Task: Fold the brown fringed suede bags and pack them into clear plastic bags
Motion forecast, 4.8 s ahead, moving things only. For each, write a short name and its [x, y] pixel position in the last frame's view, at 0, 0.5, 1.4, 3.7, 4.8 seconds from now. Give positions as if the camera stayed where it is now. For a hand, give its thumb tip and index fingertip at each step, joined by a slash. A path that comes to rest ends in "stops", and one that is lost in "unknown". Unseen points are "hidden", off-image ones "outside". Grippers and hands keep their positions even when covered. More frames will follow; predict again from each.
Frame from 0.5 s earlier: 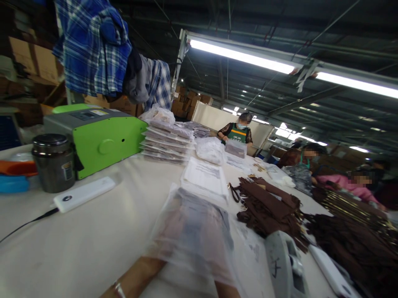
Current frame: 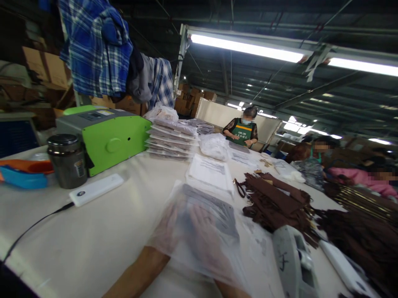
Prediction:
clear plastic bag: [199, 232] [194, 229] [197, 238] [191, 230] [191, 237]
brown fringed suede bag: [205, 215] [203, 211] [203, 221] [195, 225] [200, 225]
left hand: [177, 233]/[175, 211] [169, 263]/[175, 235] [148, 236]/[140, 240] unknown
right hand: [191, 228]/[190, 209] [191, 225]/[187, 209] [246, 263]/[248, 282] [229, 207]/[230, 209] [229, 205]/[229, 208]

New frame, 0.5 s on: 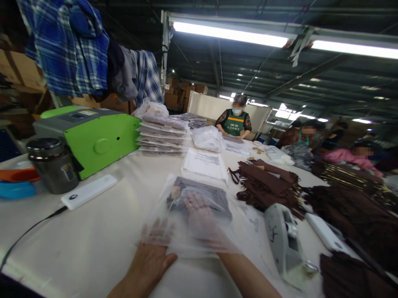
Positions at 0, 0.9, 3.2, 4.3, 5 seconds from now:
clear plastic bag: [192, 217] [194, 224] [189, 219] [190, 225] [186, 236]
brown fringed suede bag: [199, 200] [199, 209] [193, 214] [198, 214] [196, 212]
left hand: [170, 250]/[174, 224] [147, 228]/[140, 232] unknown
right hand: [188, 214]/[184, 199] [241, 242]/[243, 257] [224, 194]/[226, 196] [224, 192]/[225, 195] [183, 237]/[181, 212]

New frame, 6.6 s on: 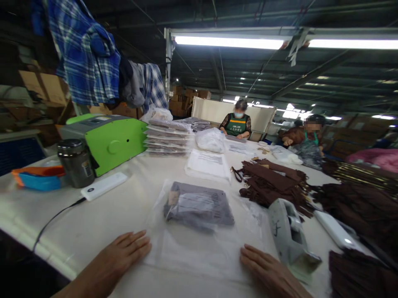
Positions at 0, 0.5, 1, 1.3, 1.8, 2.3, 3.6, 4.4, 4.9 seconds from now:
clear plastic bag: [196, 228] [196, 218] [195, 211] [196, 211] [195, 216] [195, 216] [191, 215] stops
brown fringed suede bag: [199, 206] [199, 206] [198, 204] [197, 203] [197, 213] [198, 213] [194, 214] stops
left hand: [129, 264]/[152, 251] [146, 219]/[150, 224] [156, 216]/[152, 220] [153, 205]/[152, 215] [155, 206]/[155, 205] [200, 246]/[204, 219] [187, 237]/[193, 221] [188, 235]/[194, 219] [188, 237]/[196, 217]
right hand: [261, 275]/[241, 261] [249, 257]/[241, 251] [245, 227]/[245, 238] [242, 222]/[244, 234] [233, 226]/[238, 236] [236, 228]/[237, 226] [256, 260]/[252, 244] [318, 236]/[319, 245] [296, 269]/[305, 286]

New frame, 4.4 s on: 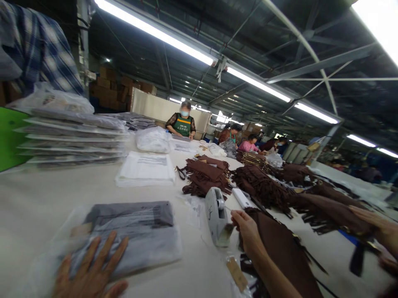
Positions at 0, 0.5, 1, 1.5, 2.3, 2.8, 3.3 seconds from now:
clear plastic bag: [118, 243] [115, 244] [115, 248] [110, 250] [121, 239] [130, 241] [124, 244]
piece of clear tape: hidden [222, 243] [147, 232] [145, 237] hidden hidden hidden
left hand: [115, 272]/[125, 245] [114, 276]/[127, 242] [118, 283]/[128, 241] [157, 290]/[158, 249] [88, 259]/[98, 243] [71, 259]/[85, 244] [59, 269]/[74, 244]
right hand: [232, 211]/[233, 217] [220, 244]/[226, 253] [152, 240]/[153, 234] [146, 241]/[149, 230] unknown

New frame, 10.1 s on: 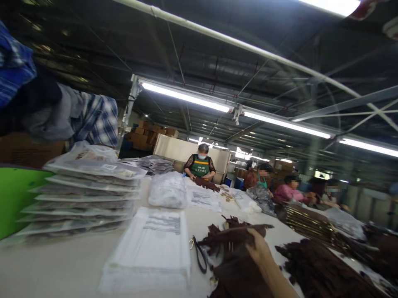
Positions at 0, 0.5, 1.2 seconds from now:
brown fringed suede bag: [233, 244] [248, 272] outside
right hand: [248, 226]/[248, 227] [266, 248]/[255, 232] outside

